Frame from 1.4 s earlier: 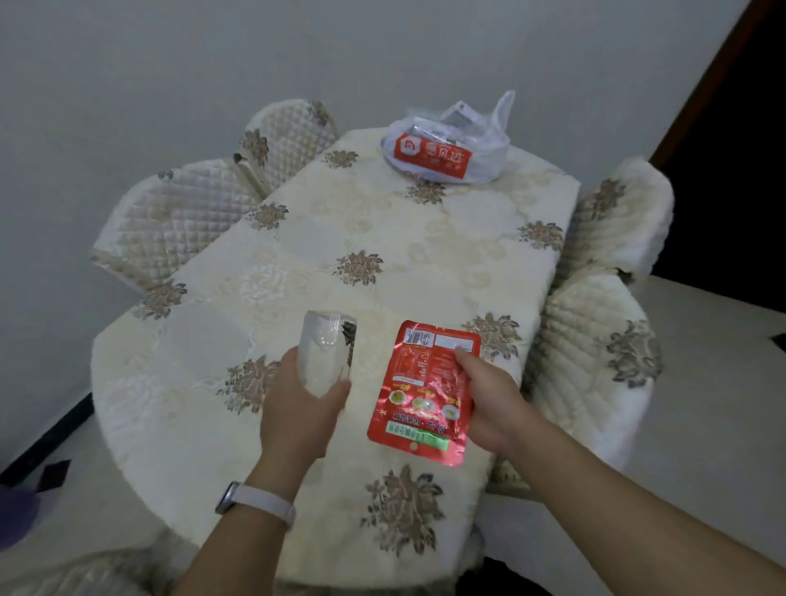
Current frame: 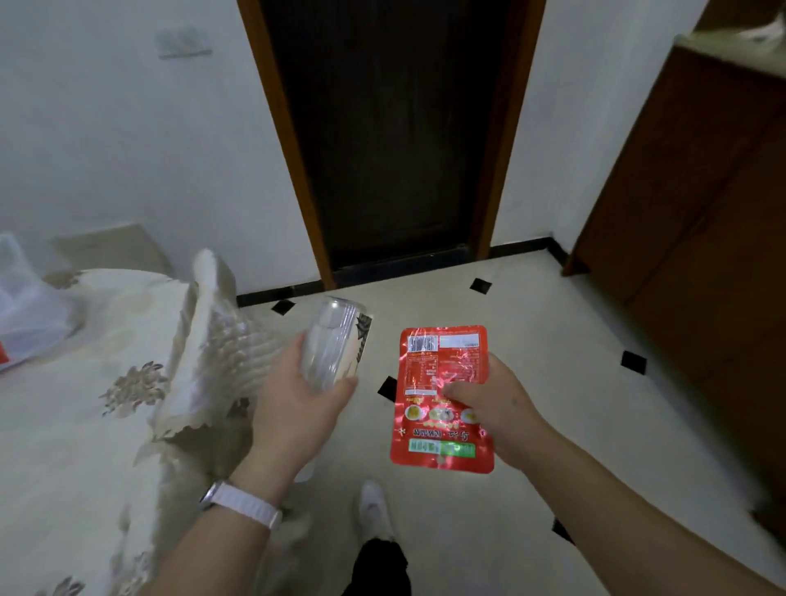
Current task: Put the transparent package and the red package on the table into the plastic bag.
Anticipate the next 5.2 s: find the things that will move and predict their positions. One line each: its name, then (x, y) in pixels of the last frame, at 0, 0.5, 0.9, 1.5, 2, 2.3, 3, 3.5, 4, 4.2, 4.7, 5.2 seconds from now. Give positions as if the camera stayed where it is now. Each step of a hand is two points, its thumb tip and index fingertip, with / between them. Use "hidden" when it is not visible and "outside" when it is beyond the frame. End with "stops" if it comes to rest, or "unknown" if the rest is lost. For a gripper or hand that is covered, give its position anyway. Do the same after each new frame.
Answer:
transparent plastic bottle: (335, 344) (306, 217) (308, 180) (259, 143) (169, 140) (105, 144) outside outside outside outside outside outside
red foil pouch: (442, 397) (381, 243) (372, 200) (312, 149) (222, 134) (175, 147) (8, 180) outside outside outside outside outside
left hand: (354, 372)/(317, 328) (319, 236)/(296, 213) (318, 194)/(299, 176) (274, 150)/(251, 142) (184, 145)/(162, 142) (125, 152)/(104, 146) outside outside outside outside outside outside
right hand: (441, 388)/(444, 367) (372, 222)/(376, 209) (365, 183)/(368, 175) (306, 133)/(304, 127) (210, 119)/(208, 116) (163, 133)/(160, 131) outside outside outside outside outside outside

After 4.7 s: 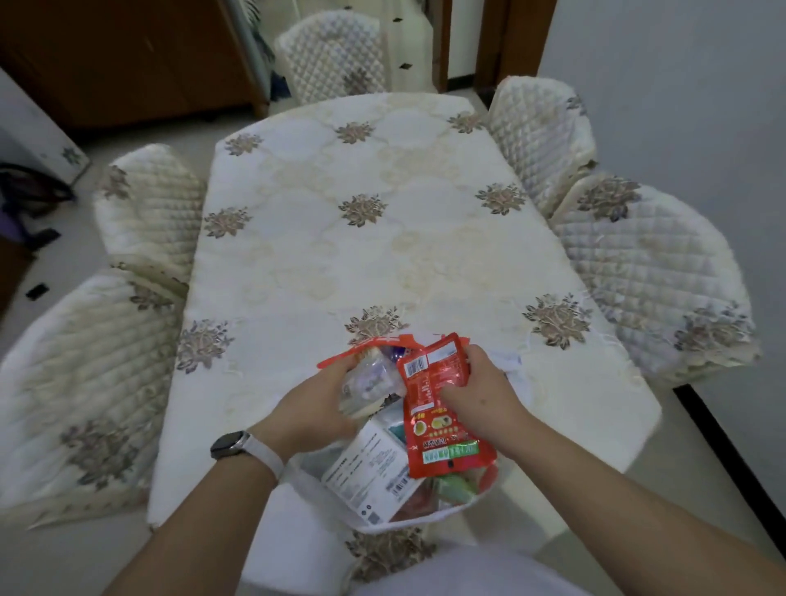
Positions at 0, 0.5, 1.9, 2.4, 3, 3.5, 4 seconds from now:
transparent plastic bottle: (371, 382) (360, 386) (347, 406) stops
white plastic bag with red print: (399, 449) (399, 449) (404, 436) stops
left hand: (367, 420)/(359, 355) (356, 419)/(348, 357) (280, 445)/(288, 459) (284, 438)/(287, 453) (299, 438)/(304, 453) stops
right hand: (443, 386)/(449, 356) (426, 389)/(427, 352) (537, 412)/(541, 419) (519, 388)/(527, 378) (499, 413)/(507, 418) (524, 404)/(537, 411) (528, 396)/(550, 405)

